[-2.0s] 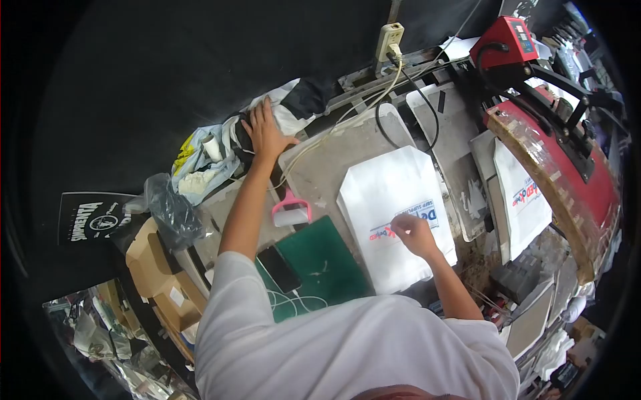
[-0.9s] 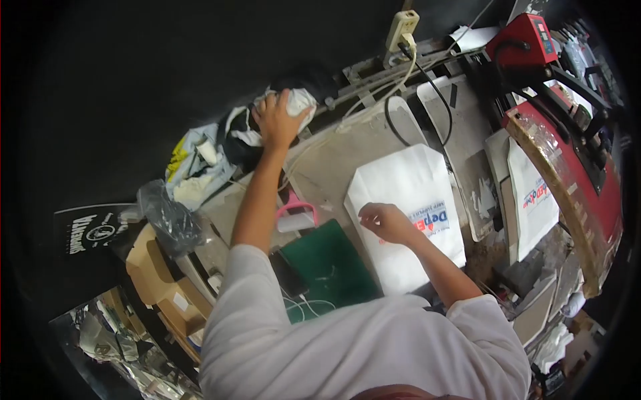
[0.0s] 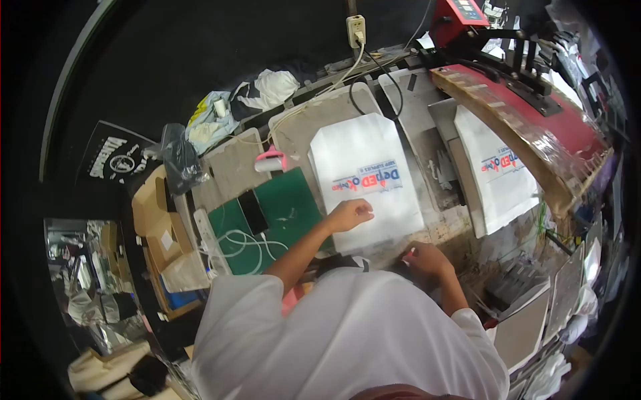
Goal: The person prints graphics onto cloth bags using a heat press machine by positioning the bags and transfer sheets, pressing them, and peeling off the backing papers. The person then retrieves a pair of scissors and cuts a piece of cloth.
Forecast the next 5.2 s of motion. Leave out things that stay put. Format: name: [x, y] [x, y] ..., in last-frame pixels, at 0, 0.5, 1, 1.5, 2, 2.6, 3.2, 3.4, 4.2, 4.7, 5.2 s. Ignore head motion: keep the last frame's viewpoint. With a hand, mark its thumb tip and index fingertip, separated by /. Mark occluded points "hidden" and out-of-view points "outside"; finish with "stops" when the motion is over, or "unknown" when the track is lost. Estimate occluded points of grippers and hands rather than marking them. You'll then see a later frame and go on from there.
white tote bag with printed logo: [498, 170] [498, 170] [498, 170] [498, 170] [498, 170] [498, 170] [498, 170] [498, 170] [498, 170] [509, 187] [495, 191]
left hand: [370, 216]/[369, 211] [349, 173]/[346, 171] [287, 91]/[289, 72] [312, 74]/[310, 73] [277, 91]/[270, 75] [382, 213]/[382, 210] [423, 247]/[415, 240] [364, 220]/[350, 216] [419, 208]/[417, 203] [495, 209]/[481, 205] [481, 238]/[480, 238]
right hand: [405, 258]/[409, 251] [441, 276]/[442, 267] [418, 264]/[423, 260] [407, 245]/[413, 243] [410, 255]/[415, 253] [441, 269]/[438, 269] [483, 271]/[481, 270] [494, 262]/[491, 260] [535, 190]/[538, 181] [530, 177]/[534, 162] [520, 202]/[522, 192]

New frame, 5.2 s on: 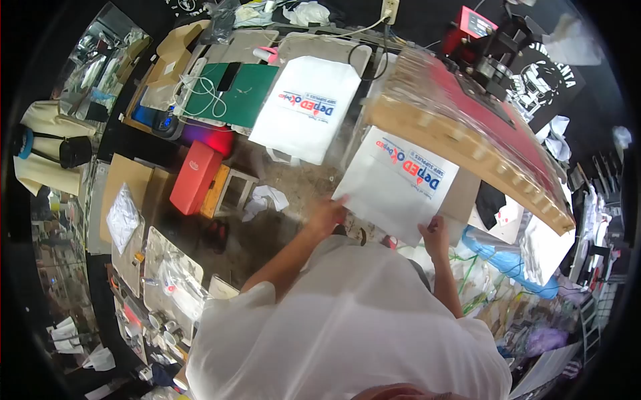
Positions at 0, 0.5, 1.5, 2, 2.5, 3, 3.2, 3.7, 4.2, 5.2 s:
white tote bag with printed logo: [399, 180] [313, 114] [303, 115] stops
white tote bag with handles: [546, 245] [546, 245] [546, 245] [546, 245] [546, 245] [557, 237] [560, 240] [560, 244] [519, 243] [420, 178]
left hand: [346, 195]/[347, 198] [253, 138]/[253, 141] [293, 144]/[287, 150] [475, 257]/[476, 249] [542, 231]/[537, 222] [553, 233]/[550, 230] [562, 235]/[559, 232] [564, 251]/[561, 250] [526, 245]/[524, 242] [416, 238]/[423, 227]
right hand: [425, 224]/[434, 217] [338, 160]/[342, 163] [365, 216]/[364, 209] [506, 243]/[505, 245] [543, 267]/[543, 268] [533, 280]/[532, 280] [535, 278]/[534, 278] [549, 294]/[552, 285] [509, 302]/[503, 295] [455, 240]/[457, 237]

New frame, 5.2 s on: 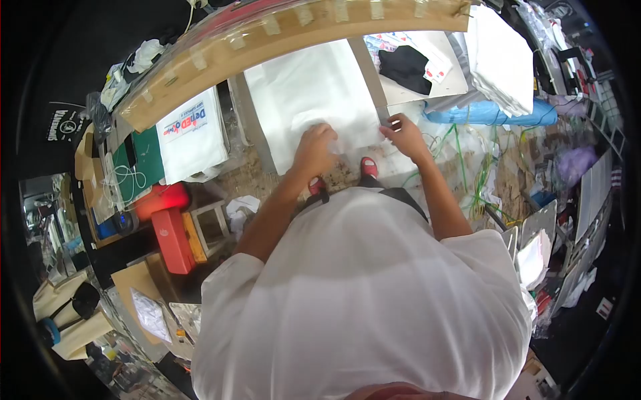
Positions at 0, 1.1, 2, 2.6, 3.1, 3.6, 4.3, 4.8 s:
white tote bag with handles: [312, 100] [313, 96] [316, 98] [315, 97] [319, 103] [317, 99] [319, 112] [319, 112]
left hand: [338, 156]/[335, 141] [317, 129]/[309, 125] [277, 159]/[275, 166] [294, 154]/[313, 161] [278, 172]/[282, 176] [276, 147]/[267, 150] [321, 121]/[306, 107] [360, 96]/[341, 73]
right hand: [382, 129]/[386, 125] [332, 152]/[330, 152] [366, 136]/[367, 136] [367, 124]/[366, 126] [367, 132]/[368, 132] [367, 130]/[373, 133] [380, 120]/[387, 124] [408, 73]/[413, 51]

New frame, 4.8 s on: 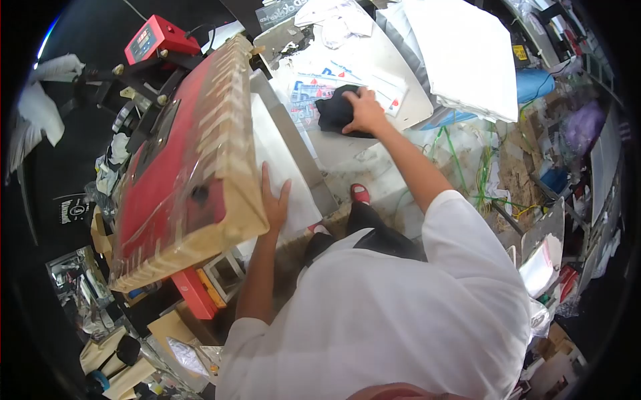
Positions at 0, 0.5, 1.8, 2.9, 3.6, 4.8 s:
black cloth: [340, 111] [332, 145] [342, 123] stops
logo transfer sheet: [319, 95] [319, 95] [324, 85] [238, 182] stops
left hand: [289, 183]/[265, 165] [289, 181]/[265, 162] [288, 184]/[265, 166] [224, 203]/[217, 198] [260, 213]/[237, 197] [258, 213]/[239, 198]
right hand: [348, 123]/[348, 94] [341, 142]/[333, 135] [358, 70]/[358, 69] [262, 208]/[257, 179] [261, 208]/[267, 174] outside/[143, 385]

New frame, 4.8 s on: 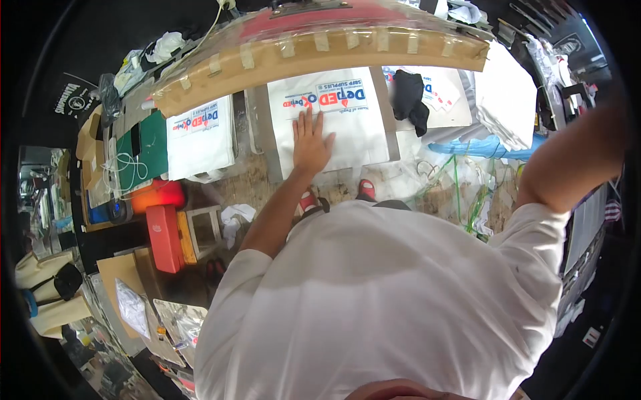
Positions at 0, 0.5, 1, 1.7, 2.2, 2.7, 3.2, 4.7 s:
red heat press upper platen with lever: [320, 33] [323, 54] [325, 75] [318, 97] [317, 94] [327, 96] stops

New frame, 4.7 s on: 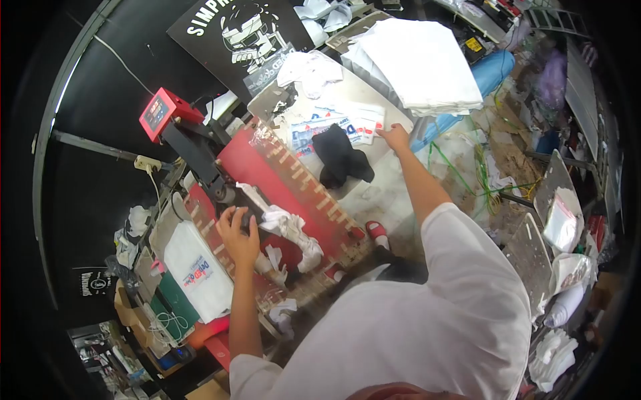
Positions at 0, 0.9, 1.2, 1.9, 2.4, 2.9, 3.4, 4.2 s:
red heat press upper platen with lever: [270, 210] [270, 210] [263, 217] [254, 236] [230, 271] stops
left hand: [252, 219]/[245, 210] [244, 216]/[229, 206] [231, 218]/[214, 225] [229, 216]/[219, 218] [285, 348]/[297, 336] [290, 301]/[272, 291] [296, 299]/[275, 287] [296, 296]/[278, 286]
right hand: [377, 131]/[389, 126] [336, 131]/[337, 127] [277, 278]/[278, 274] [262, 302]/[281, 289] [308, 337]/[309, 328] [291, 278]/[283, 270] [262, 262]/[256, 254] [250, 254]/[245, 248]

